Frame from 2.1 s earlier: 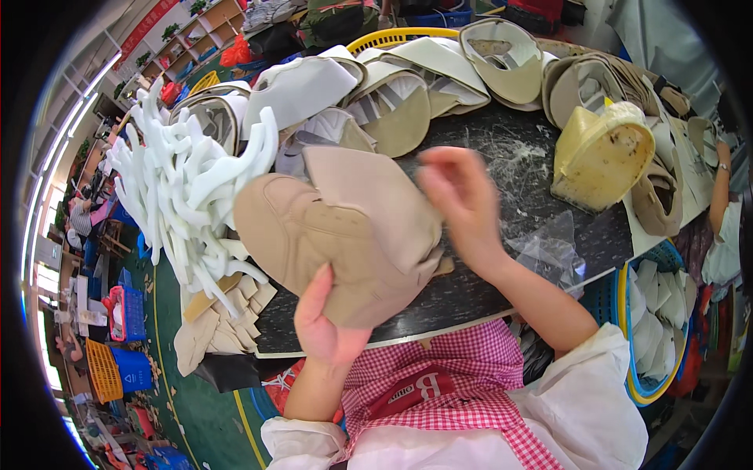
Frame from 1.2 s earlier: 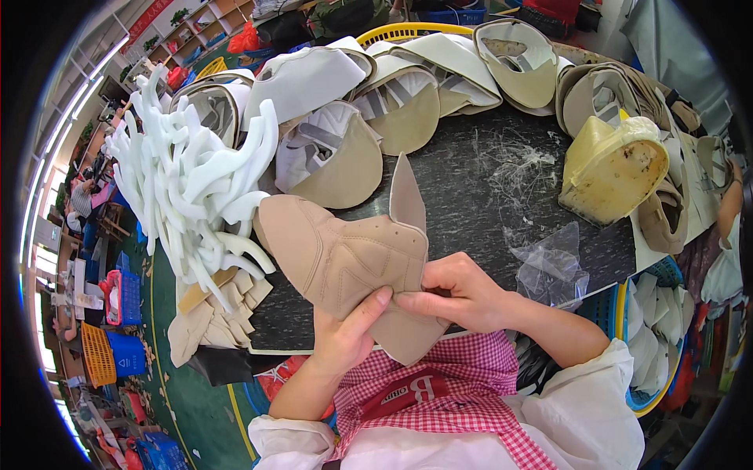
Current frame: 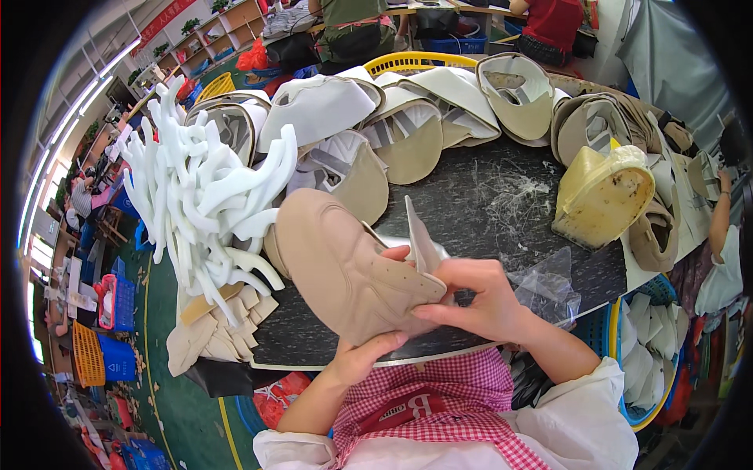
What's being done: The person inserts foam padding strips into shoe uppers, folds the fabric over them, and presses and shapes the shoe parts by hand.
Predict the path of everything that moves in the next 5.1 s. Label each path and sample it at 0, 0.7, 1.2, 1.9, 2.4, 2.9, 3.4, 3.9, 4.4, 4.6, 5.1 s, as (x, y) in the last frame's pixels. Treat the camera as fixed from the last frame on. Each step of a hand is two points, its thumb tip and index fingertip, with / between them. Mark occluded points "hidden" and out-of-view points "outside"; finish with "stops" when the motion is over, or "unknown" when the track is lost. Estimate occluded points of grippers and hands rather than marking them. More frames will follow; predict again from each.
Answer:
tan shoe upper with white lining: (356, 273) (414, 289) (375, 248) (347, 256) (372, 275) (376, 270) (377, 273) (372, 279) (379, 270) (361, 158) (412, 217)
left hand: (412, 340)/(397, 253) (374, 358)/(402, 312) (356, 313)/(393, 247) (376, 280)/(367, 249) (417, 308)/(388, 244) (372, 271)/(359, 234) (385, 282)/(365, 240) (398, 293)/(382, 254) (379, 270)/(366, 221) (401, 255)/(423, 212) (425, 305)/(431, 283)
right hand: (419, 312)/(426, 302) (465, 269)/(415, 249) (400, 325)/(430, 251) (445, 260)/(440, 238) (411, 235)/(411, 244) (428, 271)/(440, 238) (419, 290)/(428, 272) (418, 315)/(435, 300) (407, 319)/(425, 301) (523, 269)/(527, 240) (477, 281)/(469, 255)

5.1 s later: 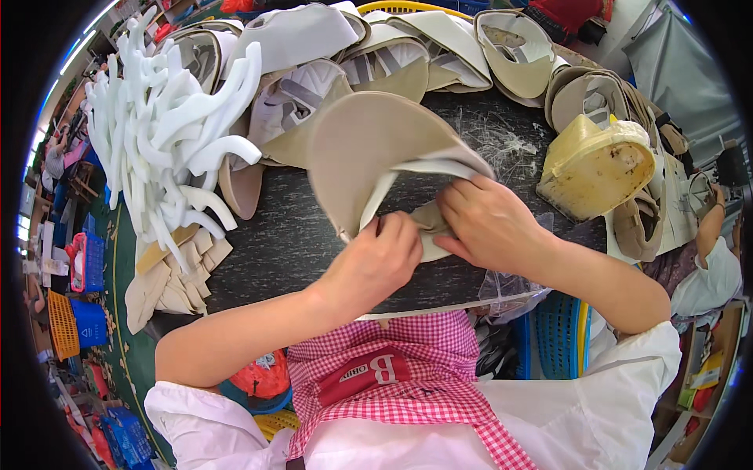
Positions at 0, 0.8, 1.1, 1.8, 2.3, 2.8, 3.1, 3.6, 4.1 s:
tan shoe upper with white lining: (388, 159) (436, 179) (437, 178) (388, 201) (399, 220) (348, 223) (353, 223) (344, 232) (347, 241)
left hand: (394, 258)/(402, 233) (411, 261)/(429, 229) (405, 264)/(416, 237) (382, 241)/(393, 209) (369, 264)/(382, 237) (330, 268)/(352, 229) (337, 280)/(357, 249) (333, 267)/(340, 212) (332, 306)/(346, 268)
right hand: (453, 236)/(447, 207) (478, 256)/(472, 235) (458, 282)/(459, 245) (435, 250)/(424, 228) (431, 276)/(428, 247) (399, 276)/(398, 230) (400, 282)/(389, 234) (384, 259)/(374, 223) (405, 307)/(384, 289)

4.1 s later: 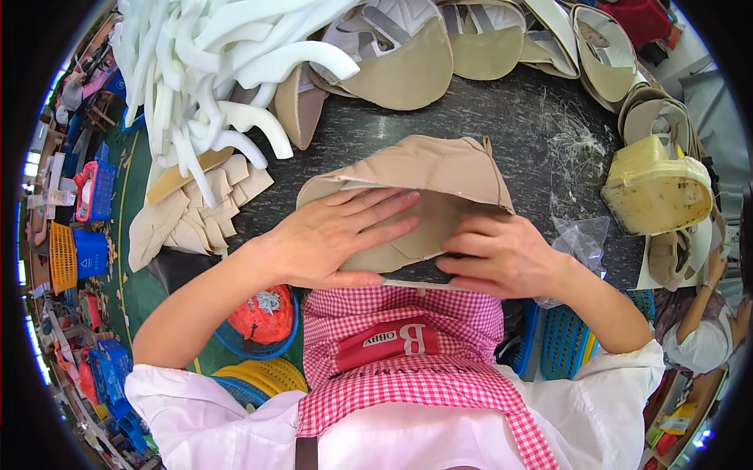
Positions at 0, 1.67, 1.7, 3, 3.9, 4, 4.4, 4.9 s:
tan shoe upper with white lining: (414, 194) (446, 214) (448, 213) (558, 157) hidden hidden hidden hidden
beige shoe upper with white lining: (604, 52) (604, 52) (604, 52) (604, 52) (593, 39) (605, 6) (509, 132) (456, 186)
left hand: (382, 263)/(408, 224) (395, 283)/(416, 226) (396, 285)/(421, 226) (570, 187)/(563, 145) (579, 64)/(587, 56) (574, 18)/(574, 14) (476, 207)/(479, 196) (213, 82)/(207, 61)
right hand: (460, 278)/(444, 254) (481, 267)/(461, 234) (480, 272)/(461, 240) (515, 296)/(536, 286) (647, 273)/(672, 267) (641, 277)/(665, 268) (550, 178)/(567, 124) (425, 101)/(425, 78)

